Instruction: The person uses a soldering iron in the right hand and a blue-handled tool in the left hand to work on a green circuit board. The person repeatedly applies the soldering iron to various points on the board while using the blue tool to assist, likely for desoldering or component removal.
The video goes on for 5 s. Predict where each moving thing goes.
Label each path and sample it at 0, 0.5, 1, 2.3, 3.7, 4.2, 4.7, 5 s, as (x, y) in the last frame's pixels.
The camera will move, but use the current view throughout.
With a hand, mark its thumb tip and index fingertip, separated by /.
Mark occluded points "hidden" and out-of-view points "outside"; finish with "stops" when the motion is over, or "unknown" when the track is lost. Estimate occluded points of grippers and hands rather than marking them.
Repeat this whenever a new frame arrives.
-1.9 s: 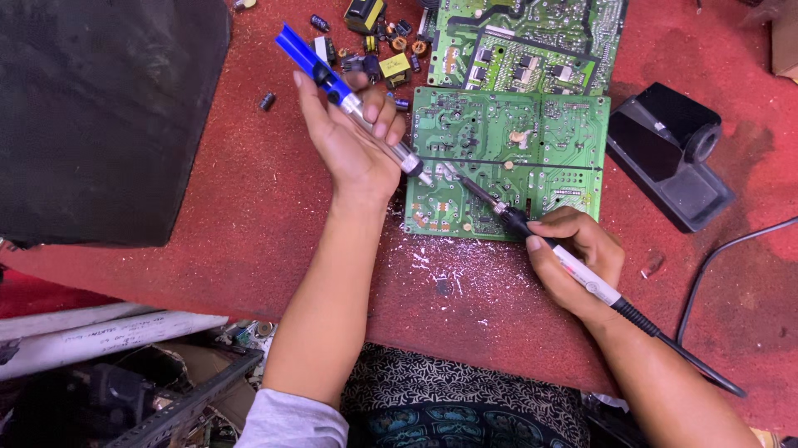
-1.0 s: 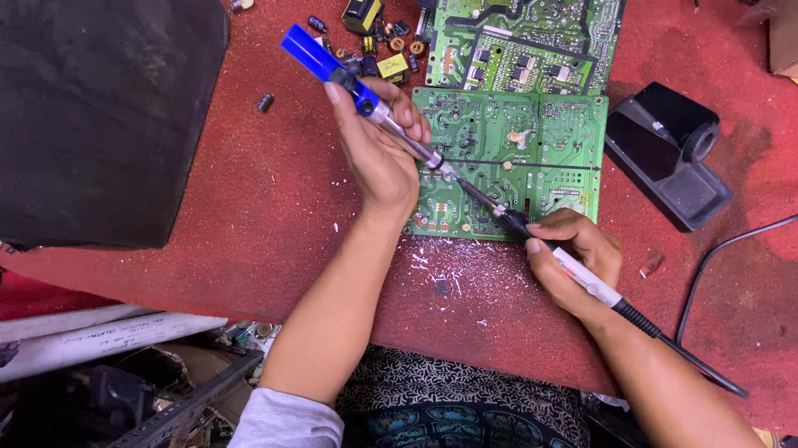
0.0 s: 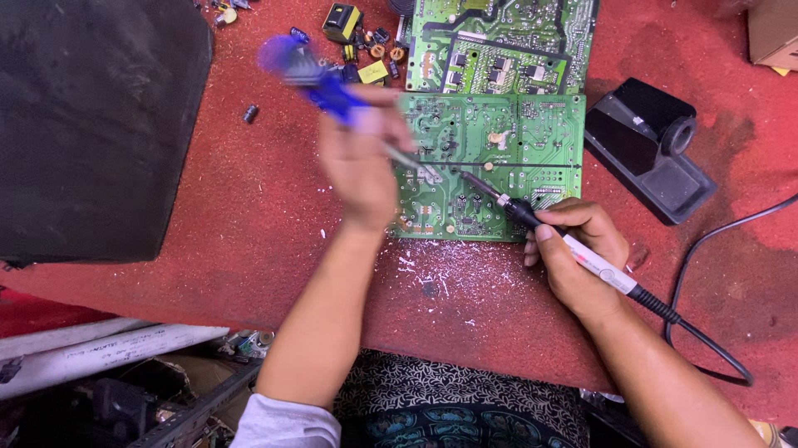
blue and silver desoldering pump: (343, 105) (299, 134) (290, 131) (323, 114) (374, 119) (366, 118) stops
white and black soldering iron: (564, 240) (564, 241) (568, 241) (624, 202) (770, 125) (740, 102) (729, 118) (748, 125)
black soldering iron stand: (650, 149) (650, 149) (650, 149) (650, 149) (650, 149) (656, 150) (670, 170) (662, 170)
left hand: (353, 114)/(389, 102) (251, 101)/(324, 151) (272, 116)/(218, 61) (269, 93)/(329, 98) (345, 79)/(373, 96) (335, 74)/(376, 104) (330, 73)/(377, 106) (336, 72)/(382, 106)
right hand: (533, 231)/(538, 223) (541, 225)/(546, 220) (545, 225)/(550, 220) (613, 189)/(614, 176) (731, 109)/(785, 80) (664, 111)/(733, 71) (644, 161)/(716, 92) (688, 155)/(736, 90)

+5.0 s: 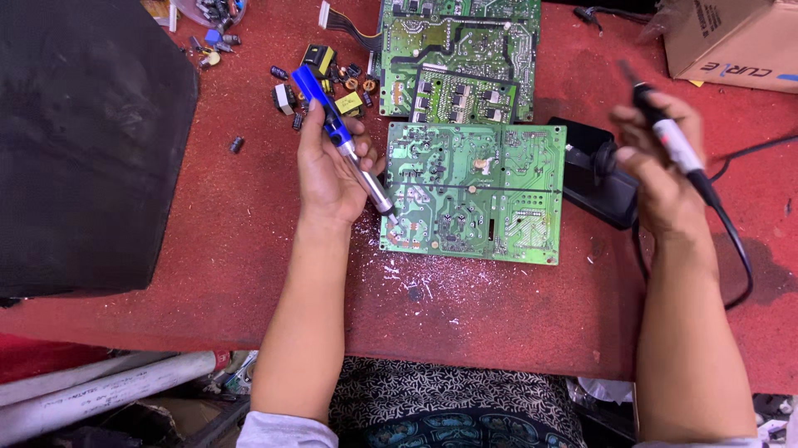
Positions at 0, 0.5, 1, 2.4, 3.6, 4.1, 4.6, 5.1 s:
blue and silver desoldering pump: (345, 146) (344, 147) (337, 142) (341, 143) (358, 109) (367, 113) (387, 90) (386, 94)
white and black soldering iron: (665, 129) (591, 189) (629, 184) (528, 263) (599, 169) (575, 165) (567, 159) (564, 159)
left hand: (317, 104)/(359, 131) (317, 106)/(359, 127) (306, 105)/(350, 122) (317, 126)/(362, 121) (331, 101)/(363, 86) (332, 106)/(369, 96) (354, 77)/(396, 69) (355, 85)/(396, 74)
right hand: (623, 157)/(651, 102) (550, 195)/(591, 160) (618, 192)/(641, 146) (501, 264)/(509, 244) (588, 156)/(589, 153) (559, 156)/(564, 149) (550, 151)/(552, 143) (549, 152)/(551, 145)

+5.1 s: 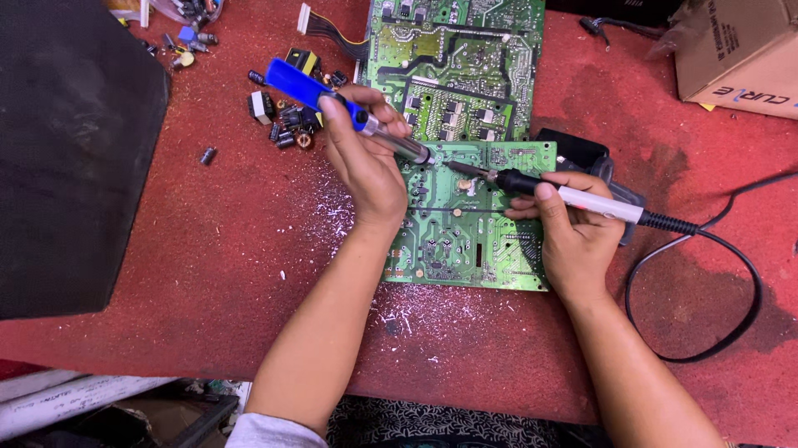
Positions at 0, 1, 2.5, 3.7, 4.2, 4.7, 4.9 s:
right hand: (542, 184)/(545, 176) (528, 196)/(535, 185) (540, 188)/(542, 179) (535, 190)/(538, 181) (536, 190)/(540, 184) (532, 193)/(538, 185) (531, 194)/(537, 184)

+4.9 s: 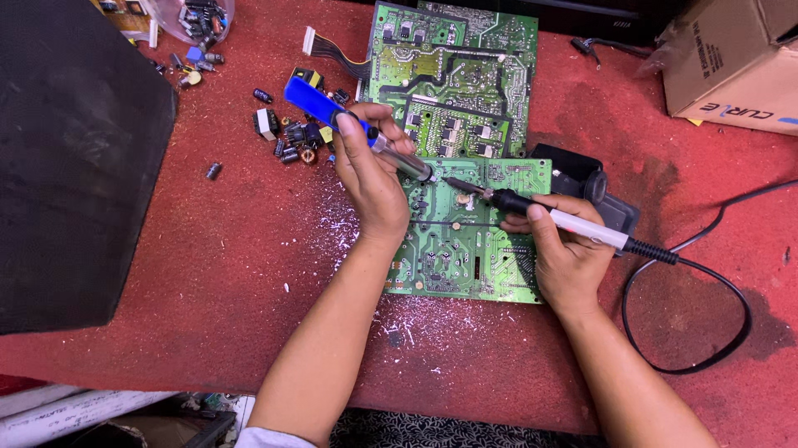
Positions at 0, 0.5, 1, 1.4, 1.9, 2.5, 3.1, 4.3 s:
white and black soldering iron: (550, 214) (548, 219) (548, 220) (542, 224) (513, 251) stops
right hand: (529, 206)/(534, 197) (524, 210)/(531, 201) (513, 216)/(525, 209) (520, 220)/(532, 215) (494, 245)/(507, 240) (489, 251)/(505, 245) (493, 249)/(506, 244) (495, 247)/(510, 242)

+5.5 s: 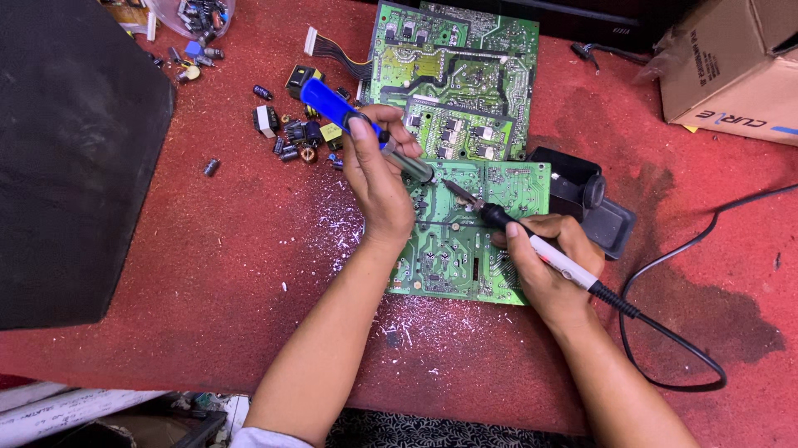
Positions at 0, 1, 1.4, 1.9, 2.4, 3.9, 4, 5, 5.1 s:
blue and silver desoldering pump: (378, 138) (375, 139) (376, 138) (376, 138) (377, 136) (426, 136) (435, 140) (286, 107) (291, 112)
white and black soldering iron: (532, 240) (540, 233) (540, 233) (541, 233) (541, 234) (568, 231) stops
left hand: (355, 130)/(395, 115) (344, 129)/(387, 113) (346, 128)/(389, 113) (346, 128)/(389, 113) (350, 127)/(393, 114) (448, 138)/(452, 111) (455, 141)/(458, 109) (283, 96)/(257, 69) (285, 101)/(272, 71)
right hand: (514, 223)/(528, 234) (526, 214)/(532, 226) (527, 216)/(533, 224) (528, 216)/(536, 223) (525, 217)/(535, 226) (552, 214)/(557, 223) (554, 213)/(559, 221) (551, 210)/(562, 217) (550, 210)/(560, 213)

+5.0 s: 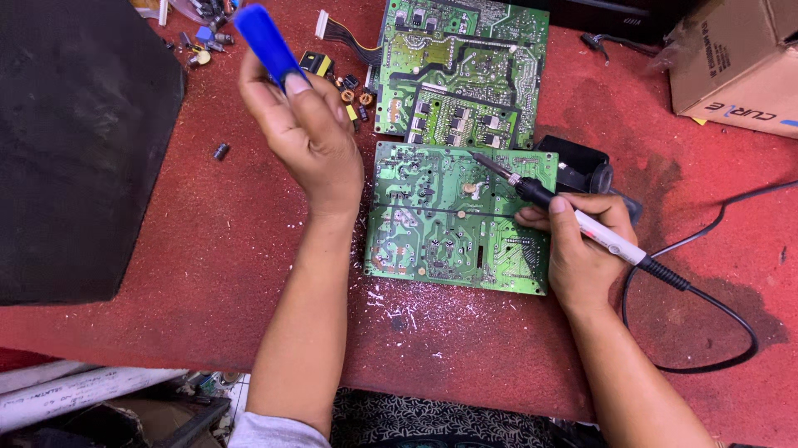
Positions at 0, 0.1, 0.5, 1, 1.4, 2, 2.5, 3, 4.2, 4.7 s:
blue and silver desoldering pump: (299, 87) (304, 92) (330, 104) (369, 109) (382, 115) (383, 113) (384, 114) stops
white and black soldering iron: (575, 215) (575, 214) (574, 210) (549, 222) (546, 222) (543, 222) (540, 228) stops
left hand: (297, 76)/(272, 49) (299, 80)/(287, 51) (300, 89)/(328, 58) (349, 97)/(373, 71) (368, 102)/(388, 77) (376, 105)/(394, 80) (380, 105)/(398, 81) (382, 106)/(400, 83) (390, 110)/(401, 84) (390, 110)/(400, 83)
right hand: (558, 197)/(569, 204) (557, 198)/(568, 201) (555, 202)/(557, 188) (532, 214)/(533, 202) (528, 213)/(530, 200) (526, 215)/(529, 201) (522, 216)/(527, 206) (519, 218)/(525, 208) stops

